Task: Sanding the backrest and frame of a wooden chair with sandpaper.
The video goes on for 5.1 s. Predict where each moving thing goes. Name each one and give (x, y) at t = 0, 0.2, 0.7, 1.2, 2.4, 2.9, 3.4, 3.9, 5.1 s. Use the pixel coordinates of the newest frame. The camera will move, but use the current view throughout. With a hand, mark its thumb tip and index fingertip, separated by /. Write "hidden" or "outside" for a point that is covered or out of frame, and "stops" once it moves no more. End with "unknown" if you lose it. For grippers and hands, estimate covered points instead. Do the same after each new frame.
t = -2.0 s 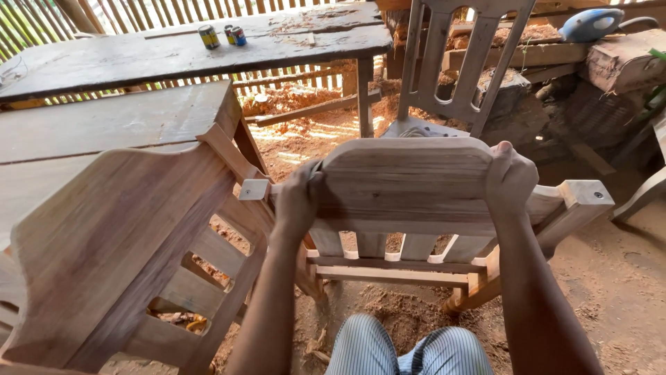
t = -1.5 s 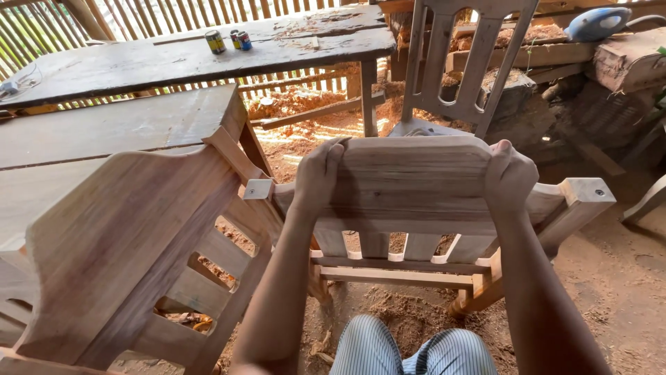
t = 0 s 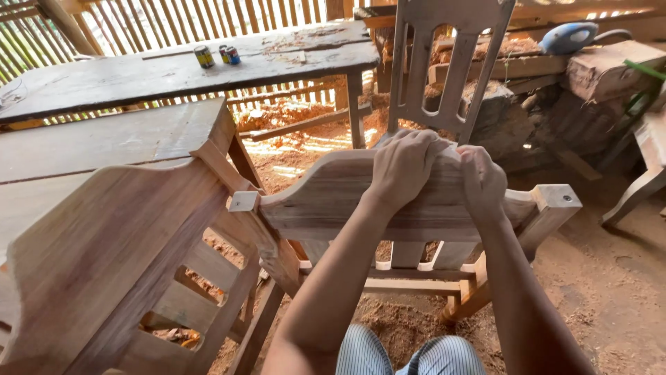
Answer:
dark grey sandpaper pad: (429, 144) (437, 147) (427, 145) (463, 137) (469, 149) (453, 145) (402, 153) (459, 145) (509, 193)
left hand: (442, 143)/(437, 142) (443, 146)/(433, 145) (345, 157)/(338, 149) (310, 186)/(296, 195) (328, 201)/(297, 193) (327, 204)/(295, 196) (328, 206)/(296, 199) (328, 205)/(296, 197) (430, 187)/(392, 168)
right hand: (472, 150)/(463, 154) (430, 159)/(448, 122) (426, 147)/(436, 146) (459, 149)/(460, 151) (467, 147)/(456, 139) (455, 144)/(440, 141) (389, 166)/(376, 159) (446, 150)/(437, 157) (509, 186)/(497, 191)

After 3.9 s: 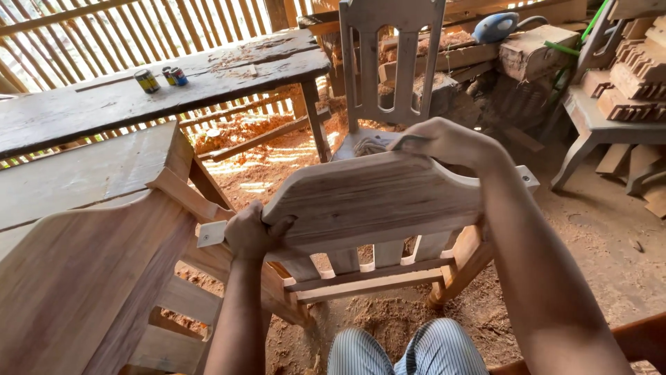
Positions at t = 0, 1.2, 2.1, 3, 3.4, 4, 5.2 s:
dark grey sandpaper pad: (412, 142) (465, 179) (482, 185) (455, 180) (435, 157) (452, 171) (427, 155)
left hand: (295, 219)/(262, 216) (392, 186)/(353, 173) (397, 186)/(362, 160) (395, 184)/(362, 163) (398, 184)/(362, 163) stops
right hand: (401, 148)/(394, 156) (464, 173)/(455, 179) (473, 203)/(475, 185) (439, 195)/(454, 178) (415, 185)/(432, 162) (456, 202)/(449, 174) (420, 187)/(421, 159)

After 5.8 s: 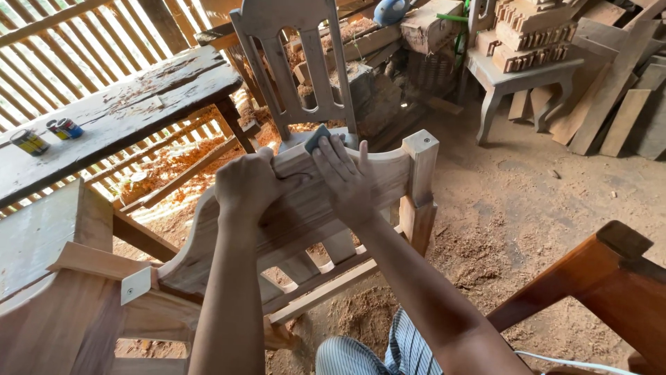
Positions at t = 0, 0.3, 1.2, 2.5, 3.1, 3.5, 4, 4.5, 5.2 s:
dark grey sandpaper pad: (319, 142) (334, 143) (381, 156) (391, 150) (345, 148) (359, 153) (351, 148) (359, 148) (383, 153)
right hand: (337, 172)/(317, 149) (348, 169)/(330, 148) (386, 183)/(377, 154) (409, 169)/(392, 150) (359, 157)/(342, 143) (359, 155)/(350, 147) (364, 171)/(350, 145) (370, 177)/(355, 153) (381, 185)/(380, 156)

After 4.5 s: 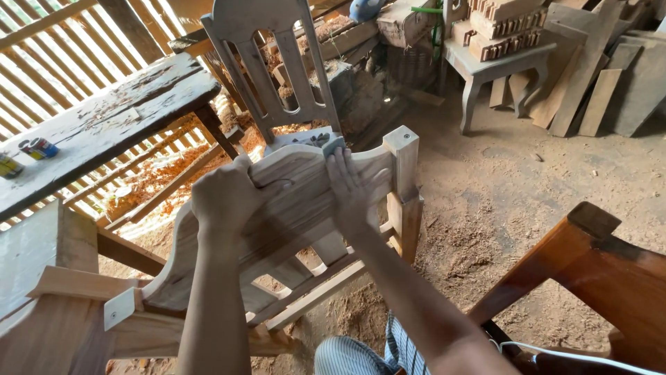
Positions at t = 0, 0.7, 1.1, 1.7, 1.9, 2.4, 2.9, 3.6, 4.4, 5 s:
dark grey sandpaper pad: (335, 150) (361, 153) (364, 150) (346, 141) (328, 151) (333, 151) (365, 158) (401, 164) (411, 183) (416, 138)
right hand: (349, 178)/(331, 155) (362, 185)/(356, 156) (366, 163)/(351, 146) (357, 156)/(338, 132) (351, 163)/(331, 151) (365, 165)/(332, 143) (383, 169)/(372, 159) (374, 186)/(404, 164) (377, 206)/(411, 182) (378, 164)/(417, 144)

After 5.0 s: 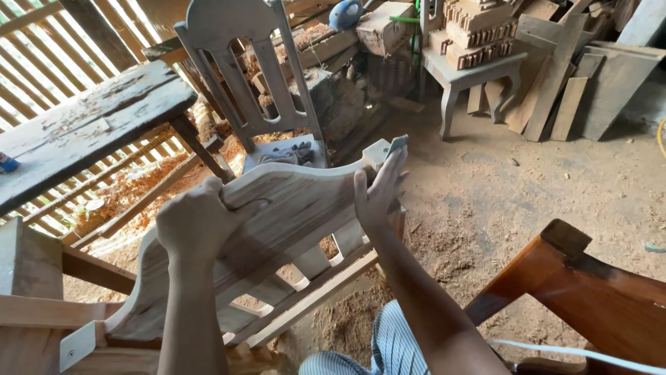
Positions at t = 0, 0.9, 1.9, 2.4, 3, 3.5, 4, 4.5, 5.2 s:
dark grey sandpaper pad: (398, 149) (381, 165) (381, 180) (380, 167) (380, 194) (379, 198) (380, 201) (403, 175) (405, 222)
left hand: (266, 213)/(215, 202) (267, 214)/(216, 203) (266, 208)/(213, 200) (265, 209)/(214, 203) (262, 208)/(210, 202) (262, 209)/(212, 202) (266, 209)/(212, 201) (261, 207)/(208, 196) (261, 196)/(207, 197)
right hand: (360, 176)/(399, 155) (351, 191)/(383, 168) (374, 180)/(386, 186) (376, 167)/(383, 172) (374, 187)/(382, 188) (374, 193)/(380, 194) (373, 196)/(379, 194) (395, 170)/(396, 170) (400, 217)/(407, 215)

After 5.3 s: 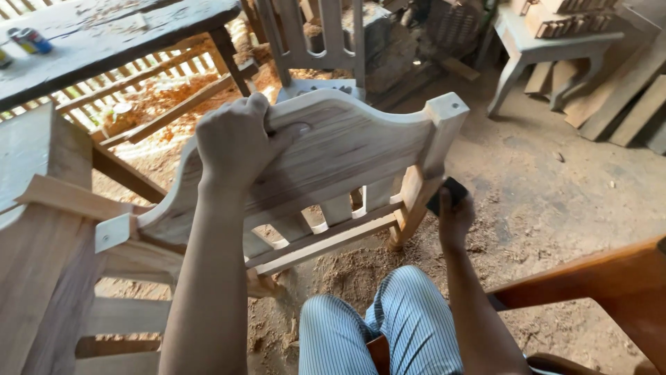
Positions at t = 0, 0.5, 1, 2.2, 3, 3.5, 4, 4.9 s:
dark grey sandpaper pad: (446, 196) (444, 191) (361, 108) (145, 122) (151, 197) (178, 154) (170, 156) (152, 215)
left hand: (308, 135)/(258, 121) (218, 175)/(189, 190) (209, 188)/(188, 198) (173, 150)/(168, 154) (180, 212)/(157, 193) (199, 171)/(174, 138) (184, 168)/(169, 140) (157, 220)/(155, 199)
right hand: (445, 190)/(449, 187) (440, 183)/(449, 178) (361, 105)/(365, 97) (217, 73)/(248, 77) (209, 120)/(246, 117) (211, 122)/(249, 120) (213, 122)/(249, 118) (204, 112)/(241, 114)

